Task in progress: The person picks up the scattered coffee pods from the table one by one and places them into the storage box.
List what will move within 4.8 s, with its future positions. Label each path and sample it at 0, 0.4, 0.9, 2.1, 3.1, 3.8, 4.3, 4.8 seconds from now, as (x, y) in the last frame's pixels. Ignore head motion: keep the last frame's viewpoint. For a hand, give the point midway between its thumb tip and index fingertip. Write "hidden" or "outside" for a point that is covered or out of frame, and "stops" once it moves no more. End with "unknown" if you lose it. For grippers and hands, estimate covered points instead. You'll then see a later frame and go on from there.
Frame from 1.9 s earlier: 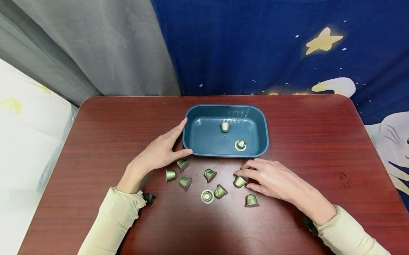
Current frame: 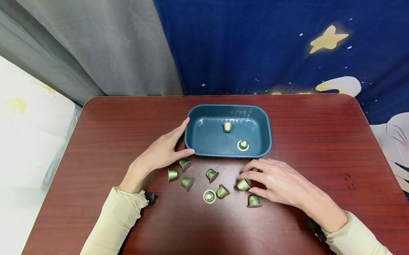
green metallic coffee pod: (243, 184) (245, 186) (245, 184) (246, 163) (246, 146) (239, 141) (235, 140) (232, 140)
right hand: (241, 185) (242, 186) (242, 184) (244, 162) (245, 146) (237, 142) (233, 141) (231, 141)

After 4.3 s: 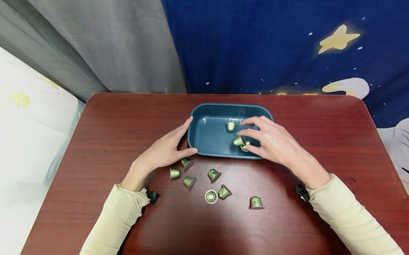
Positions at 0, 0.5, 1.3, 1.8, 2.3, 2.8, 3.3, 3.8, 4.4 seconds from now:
green metallic coffee pod: (239, 141) (236, 141) (234, 143) (234, 145) (234, 146) (234, 148) stops
right hand: (237, 141) (234, 141) (232, 143) (233, 145) (231, 146) (233, 145) (237, 144) (237, 144) (235, 153)

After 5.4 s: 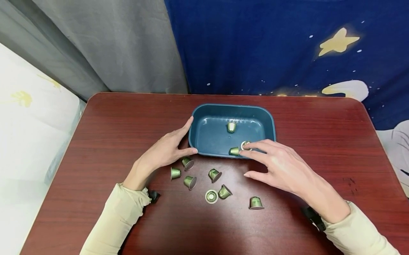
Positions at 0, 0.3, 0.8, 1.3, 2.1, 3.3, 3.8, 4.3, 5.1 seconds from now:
right hand: (239, 165) (239, 170) (243, 175) (246, 183) (249, 192) (251, 208) (250, 208) (248, 205) (248, 199)

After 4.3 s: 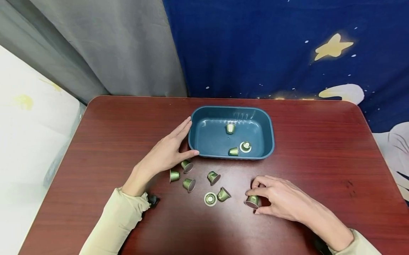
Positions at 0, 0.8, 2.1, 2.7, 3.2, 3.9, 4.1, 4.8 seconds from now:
green metallic coffee pod: (253, 201) (252, 197) (257, 183) (258, 174) (258, 164) (259, 151) (259, 148) (260, 142)
right hand: (247, 207) (247, 200) (250, 188) (252, 178) (252, 169) (253, 154) (254, 152) (256, 145)

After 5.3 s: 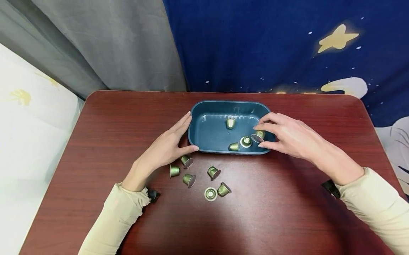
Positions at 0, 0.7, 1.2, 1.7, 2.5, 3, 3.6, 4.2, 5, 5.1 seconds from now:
green metallic coffee pod: (258, 136) (253, 132) (249, 130) (247, 127) (243, 127) stops
right hand: (254, 139) (248, 134) (245, 132) (243, 129) (239, 130) (236, 129) stops

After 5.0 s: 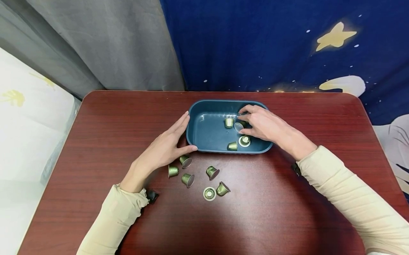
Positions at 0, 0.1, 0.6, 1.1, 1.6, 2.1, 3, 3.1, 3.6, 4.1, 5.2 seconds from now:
right hand: (235, 125) (235, 125) (238, 126) (240, 129) (242, 129) (246, 128) (258, 128) (258, 128) (264, 128) (266, 129) (266, 131)

